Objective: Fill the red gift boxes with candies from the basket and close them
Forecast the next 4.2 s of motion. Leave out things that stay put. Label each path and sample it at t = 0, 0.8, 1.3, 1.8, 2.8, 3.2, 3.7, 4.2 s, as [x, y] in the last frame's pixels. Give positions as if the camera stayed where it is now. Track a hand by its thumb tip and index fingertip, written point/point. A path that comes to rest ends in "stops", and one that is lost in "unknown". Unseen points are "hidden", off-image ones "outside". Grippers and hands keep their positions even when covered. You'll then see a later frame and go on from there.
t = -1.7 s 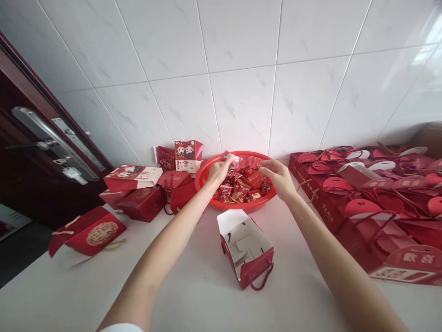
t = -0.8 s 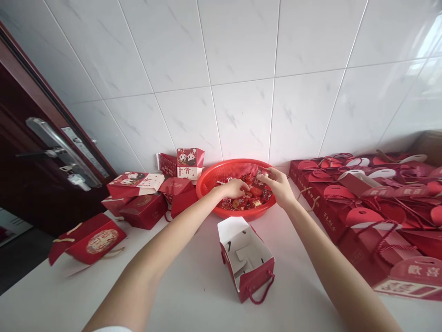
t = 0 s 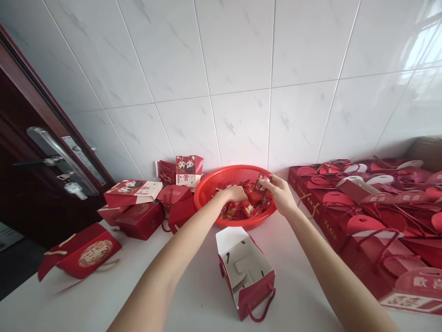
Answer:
left hand: [245, 200]/[240, 203] [247, 212]/[248, 208] [251, 188]/[254, 187] unknown

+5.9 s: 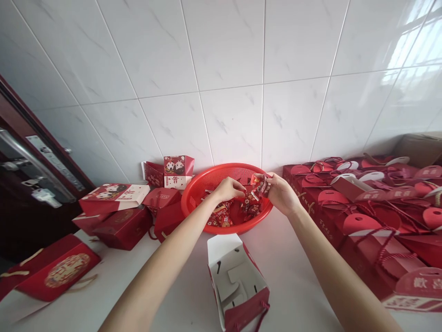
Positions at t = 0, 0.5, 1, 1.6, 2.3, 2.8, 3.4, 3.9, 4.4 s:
red gift box with dark red cord handles: [238, 284] [238, 284] [238, 284] [238, 284] [238, 284] [238, 284] [238, 284] [241, 297] [244, 300]
handful of red wrapped candies: [260, 184] [260, 185] [261, 186] [260, 186] [258, 185] [253, 185] [232, 275] [228, 280] [229, 304]
left hand: [244, 195]/[246, 193] [249, 191]/[247, 193] [246, 192]/[247, 189] [248, 204]/[241, 206] [255, 210]/[246, 207] [240, 193]/[240, 189] [218, 274]/[213, 276] [197, 292]/[214, 284] [205, 295]/[216, 285]
right hand: [265, 179]/[265, 179] [266, 179]/[265, 178] [266, 178]/[265, 177] [263, 177]/[263, 177] [262, 176]/[261, 176] [257, 172]/[255, 171] [215, 263]/[213, 256] [226, 264]/[223, 276] [241, 299]/[231, 285]

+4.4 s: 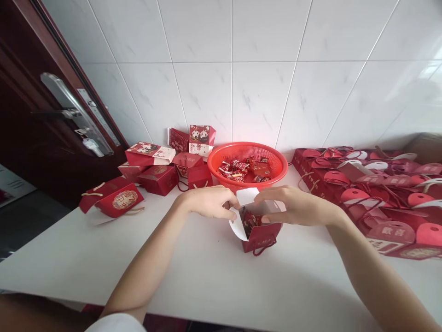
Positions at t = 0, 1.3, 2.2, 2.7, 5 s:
red gift box with dark red cord handles: [258, 227] [264, 230] [260, 227] [283, 235] hidden
left hand: [234, 218]/[239, 216] [275, 232]/[276, 202] [261, 204]/[262, 193] [288, 217]/[291, 178] [305, 301]/[306, 291]
right hand: [262, 219]/[253, 213] [282, 232]/[274, 223] [306, 218]/[308, 224] [284, 215]/[285, 216] [346, 210]/[342, 205]

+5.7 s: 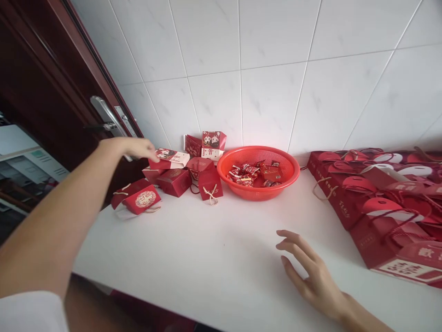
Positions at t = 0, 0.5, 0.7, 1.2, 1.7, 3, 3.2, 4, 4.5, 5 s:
red gift box with gold emblem and tan rope handles: [139, 198] [143, 203] [173, 211] [272, 239] [272, 243] [260, 239] [258, 237] [253, 232] [257, 226] [262, 222]
left hand: [165, 156]/[154, 158] [148, 187]/[144, 197] unknown
right hand: [287, 257]/[277, 252] [285, 258]/[275, 254] [281, 257]/[275, 241] [295, 242]/[287, 225] [295, 233]/[286, 255] [271, 263]/[277, 230] [271, 262]/[273, 218] [273, 247]/[272, 204] [278, 227]/[280, 191] [280, 219]/[269, 200]

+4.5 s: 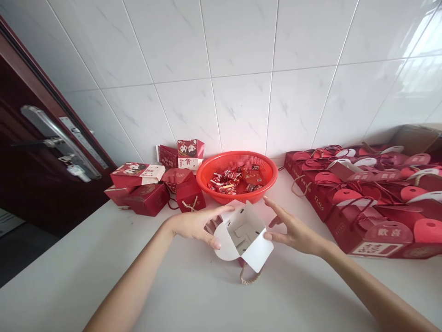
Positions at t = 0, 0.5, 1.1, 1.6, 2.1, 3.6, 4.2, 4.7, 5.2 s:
handful of red and gold candy packets: hidden hidden hidden hidden [243, 179] [265, 159] [263, 159] [265, 157] [260, 158]
left hand: [224, 250]/[239, 206] [232, 252]/[240, 210] [234, 251]/[239, 213] [228, 178]/[225, 173] unknown
right hand: [264, 234]/[262, 196] [265, 225]/[252, 207] [260, 219]/[257, 201] [263, 168]/[261, 169] [251, 168]/[249, 169] [265, 152]/[269, 157] [261, 154]/[262, 155] [263, 153]/[265, 155] [259, 156]/[262, 156]

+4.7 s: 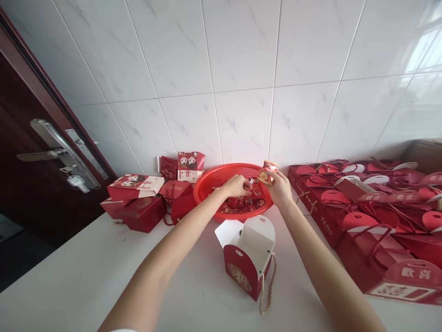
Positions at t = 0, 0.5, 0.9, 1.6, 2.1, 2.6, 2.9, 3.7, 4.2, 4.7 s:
handful of red and gold candy packets: [267, 173] [262, 174] [259, 175] [257, 175] [257, 178] [258, 177] [258, 177] [261, 174] stops
left hand: [250, 195]/[251, 193] [249, 177]/[239, 178] [252, 179]/[250, 172] [248, 171]/[248, 174] [250, 174]/[249, 174] [253, 178]/[251, 182] [251, 172]/[250, 177] [232, 196]/[232, 190] [230, 184]/[233, 177] [240, 178]/[239, 164]
right hand: [265, 169]/[267, 170] [261, 172]/[264, 172] [258, 173]/[259, 170] [257, 174]/[257, 171] [252, 176]/[254, 173] [253, 181]/[256, 173] [252, 176]/[254, 173] [254, 177]/[257, 171] stops

